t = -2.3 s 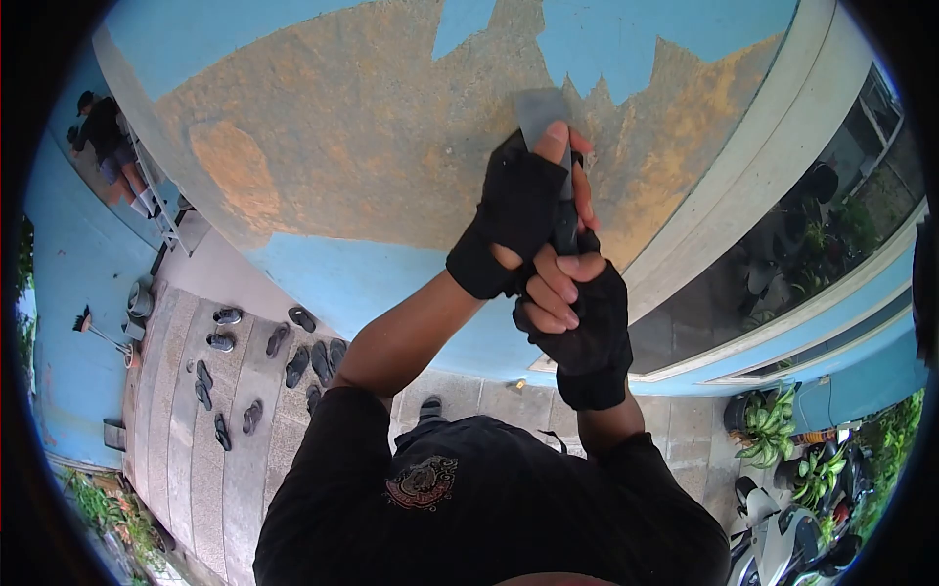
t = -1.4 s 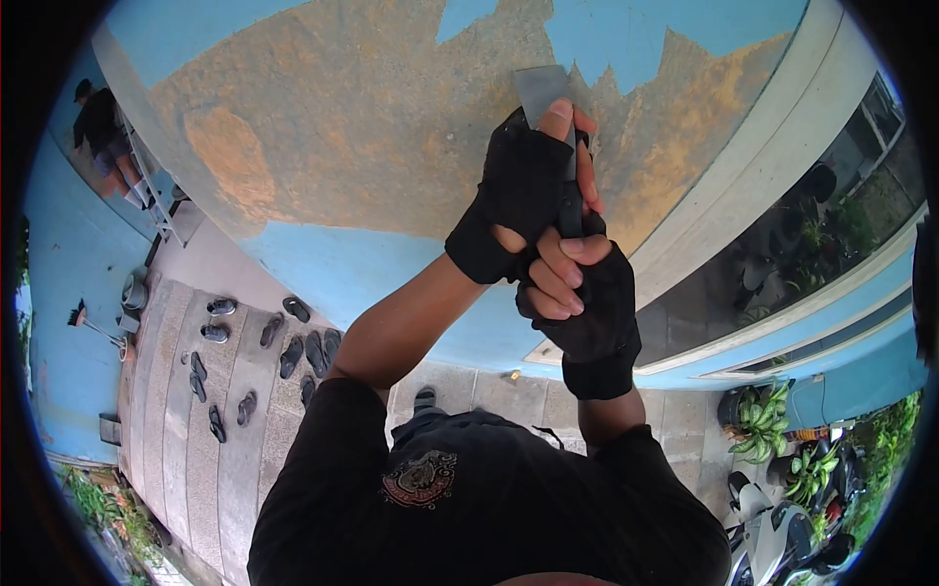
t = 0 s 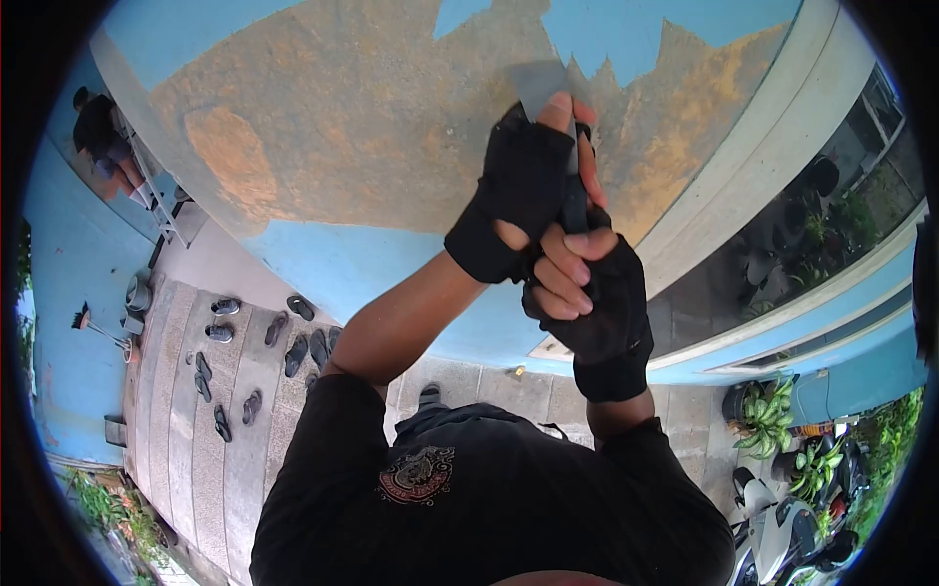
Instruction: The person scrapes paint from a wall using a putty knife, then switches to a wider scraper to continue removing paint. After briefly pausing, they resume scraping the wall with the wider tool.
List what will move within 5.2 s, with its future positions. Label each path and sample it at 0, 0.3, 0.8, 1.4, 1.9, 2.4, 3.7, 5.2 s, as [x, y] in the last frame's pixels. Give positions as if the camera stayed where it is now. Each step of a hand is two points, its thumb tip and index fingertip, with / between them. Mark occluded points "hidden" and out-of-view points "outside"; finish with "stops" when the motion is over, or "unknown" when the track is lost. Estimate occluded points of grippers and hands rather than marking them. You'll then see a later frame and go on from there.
narrow putty knife with black handle: [565, 158] [559, 154] [552, 131] [549, 132] [513, 282] [415, 348] [486, 465] [500, 375]
left hand: [561, 97]/[587, 124] [555, 95]/[585, 122] [542, 64]/[576, 91] [543, 67]/[573, 92] [482, 269]/[523, 280] [389, 332]/[437, 343] [455, 461]/[463, 457] [468, 419]/[466, 421]
right hand: [580, 237]/[593, 261] [569, 228]/[585, 252] [570, 211]/[582, 230] [566, 206]/[580, 226] [515, 335]/[522, 289] [420, 386]/[422, 357] [487, 479]/[492, 468] [499, 373]/[500, 372]

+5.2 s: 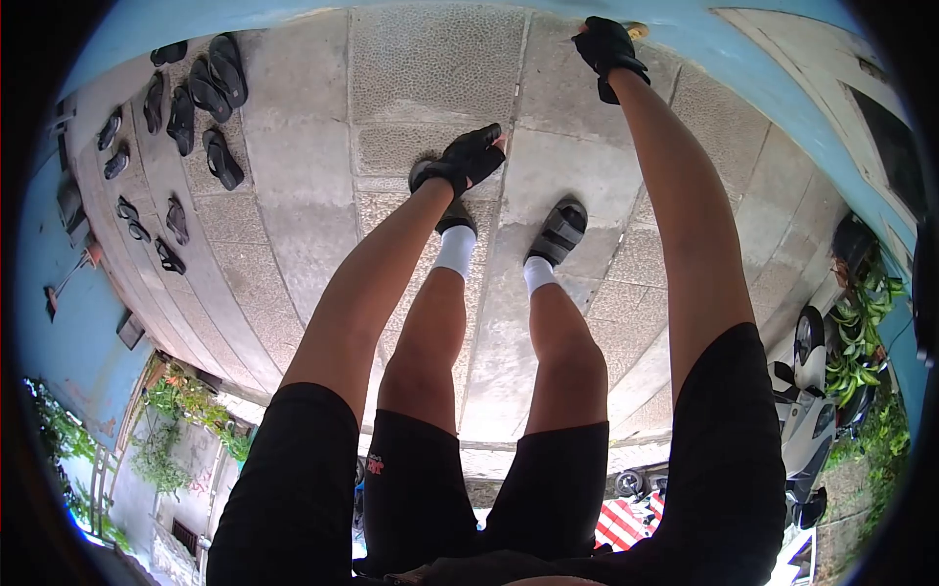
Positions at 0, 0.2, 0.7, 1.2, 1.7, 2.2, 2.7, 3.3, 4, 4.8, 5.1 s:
wide scraper with yellow handle: [631, 29] [631, 29] [621, 36] [624, 66] [682, 329] hidden hidden hidden hidden hidden hidden
left hand: [504, 143]/[499, 145] [505, 141]/[501, 147] [501, 151]/[496, 145] [492, 170]/[491, 171] [524, 362]/[533, 345] unknown
right hand: [582, 32]/[584, 29] [571, 30]/[575, 28] [622, 35]/[628, 36] [636, 69]/[644, 76] [661, 362]/[649, 337] unknown

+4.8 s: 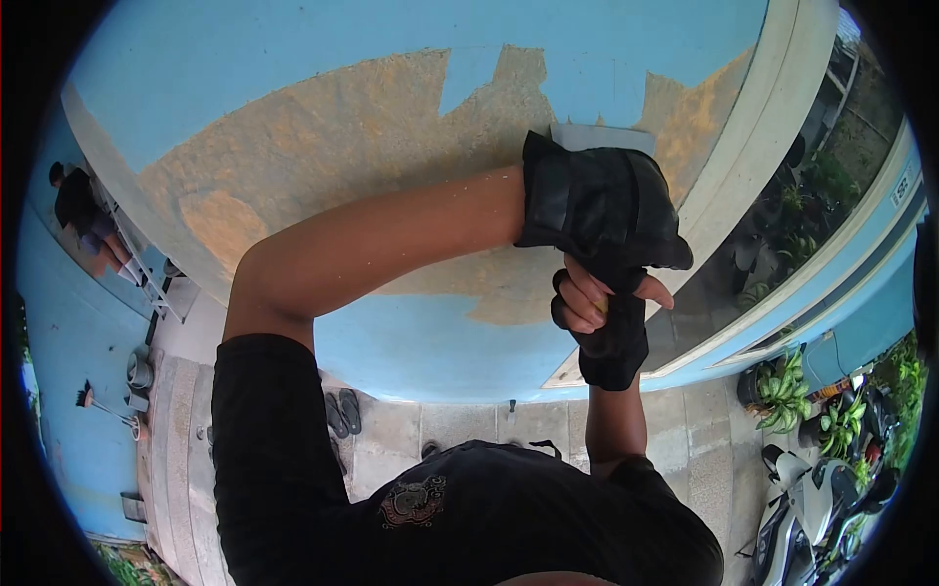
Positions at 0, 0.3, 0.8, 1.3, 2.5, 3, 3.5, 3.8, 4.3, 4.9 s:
wide scraper with yellow handle: [602, 212] [607, 207] [613, 252] [569, 243] [548, 236] [553, 242] [549, 248] [543, 243] [534, 254] [573, 238]
left hand: [646, 287]/[628, 263] [654, 294]/[665, 256] [574, 262]/[563, 231] [571, 203]/[586, 207] [542, 179]/[559, 215] [544, 183]/[567, 233] [537, 189]/[552, 212] [537, 180]/[554, 220] [541, 202]/[554, 237] [455, 302]/[488, 312]
right hand: [631, 256]/[607, 287] [615, 257]/[602, 284] [629, 279]/[591, 268] [596, 292]/[577, 289] [558, 289]/[551, 282] [564, 293]/[557, 281] [561, 290]/[551, 280] [551, 285]/[544, 267] [542, 296]/[532, 285] [565, 283]/[583, 230]

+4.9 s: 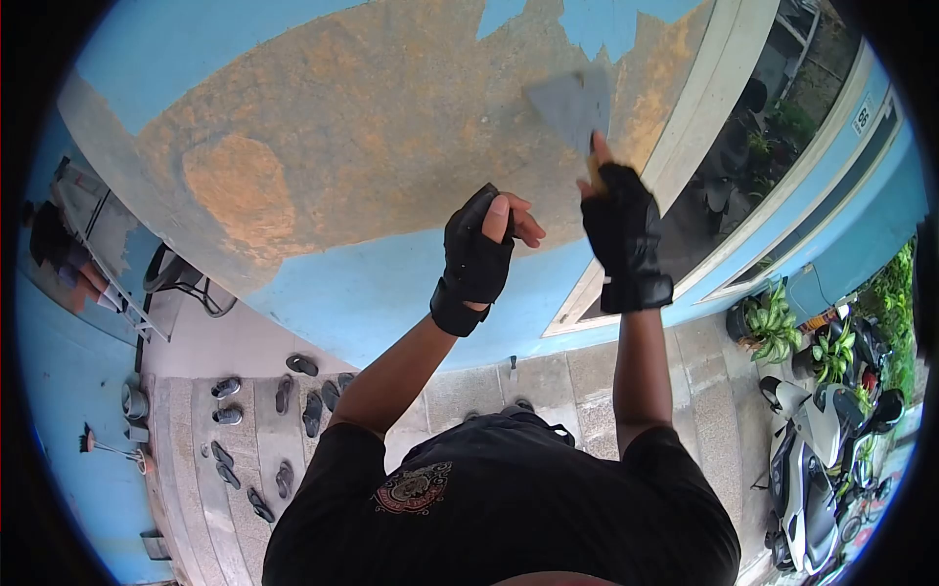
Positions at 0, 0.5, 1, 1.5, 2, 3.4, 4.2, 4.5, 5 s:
wide scraper with yellow handle: [588, 144] [623, 169] [611, 131] [613, 110] [615, 110] [619, 100] [621, 106] [619, 101] [615, 115]
left hand: [500, 198]/[526, 211] [637, 238]/[643, 229] [656, 161]/[652, 149] [663, 159]/[652, 156] [649, 159]/[655, 157] [663, 158]/[668, 157] [660, 162]/[667, 156] [653, 162]/[667, 156] [649, 157]/[667, 146]
right hand: [585, 185]/[598, 135] [610, 201]/[623, 176] [629, 169]/[620, 176] [621, 151]/[625, 169] [613, 152]/[616, 165] [617, 148]/[619, 161] [622, 150]/[626, 164] [622, 145]/[624, 158] [619, 157]/[621, 164]

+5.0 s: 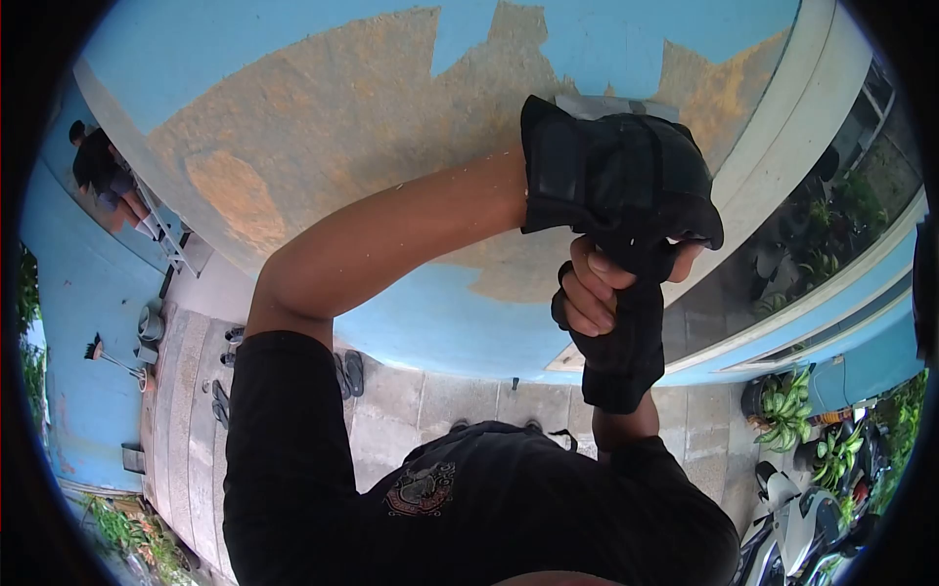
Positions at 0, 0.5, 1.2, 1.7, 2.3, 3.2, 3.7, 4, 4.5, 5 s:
wide scraper with yellow handle: [613, 186] [614, 184] [615, 162] [619, 170] [618, 160] [604, 140] [608, 155] [609, 149] [606, 161] [607, 158]
left hand: [648, 250]/[679, 238] [637, 266]/[657, 267] [658, 260]/[687, 257] [679, 252]/[697, 249] [687, 242]/[707, 241] [664, 221]/[680, 212] [657, 251]/[682, 243] [667, 241]/[686, 234] [664, 245]/[689, 238] [656, 265]/[680, 257]
right hand: [600, 248]/[601, 256] [594, 250]/[591, 250] [603, 235]/[602, 243] [609, 242]/[606, 240] [610, 228]/[614, 246] [592, 208]/[592, 217] [604, 228]/[604, 228] [602, 222]/[601, 217] [595, 229]/[590, 233] [591, 235]/[587, 242]

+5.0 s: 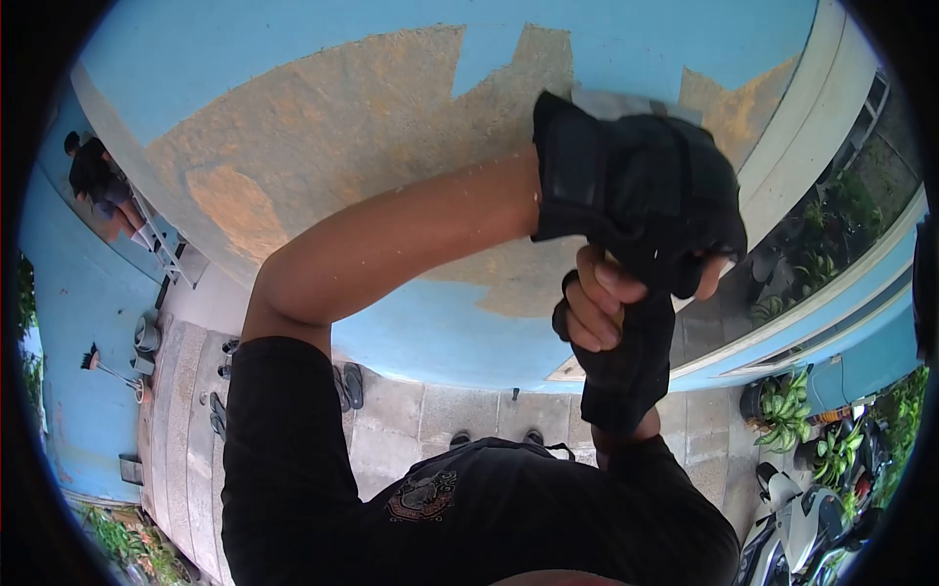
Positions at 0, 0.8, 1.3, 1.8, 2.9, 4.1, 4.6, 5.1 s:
wide scraper with yellow handle: [627, 185] [625, 176] [634, 168] [614, 201] [517, 358] [479, 461] [590, 434] [498, 387]
left hand: [672, 289]/[694, 280] [659, 284]/[683, 278] [682, 273]/[701, 267] [650, 296]/[669, 302] [558, 375]/[555, 380] [577, 457]/[575, 450] [507, 447]/[505, 447] [427, 404]/[428, 405]
right hand: [610, 260]/[607, 268] [601, 248]/[601, 255] [615, 249]/[611, 238] [621, 259]/[601, 288] [506, 396]/[518, 360] [491, 489]/[491, 462] [574, 454]/[590, 429] [491, 405]/[493, 400]

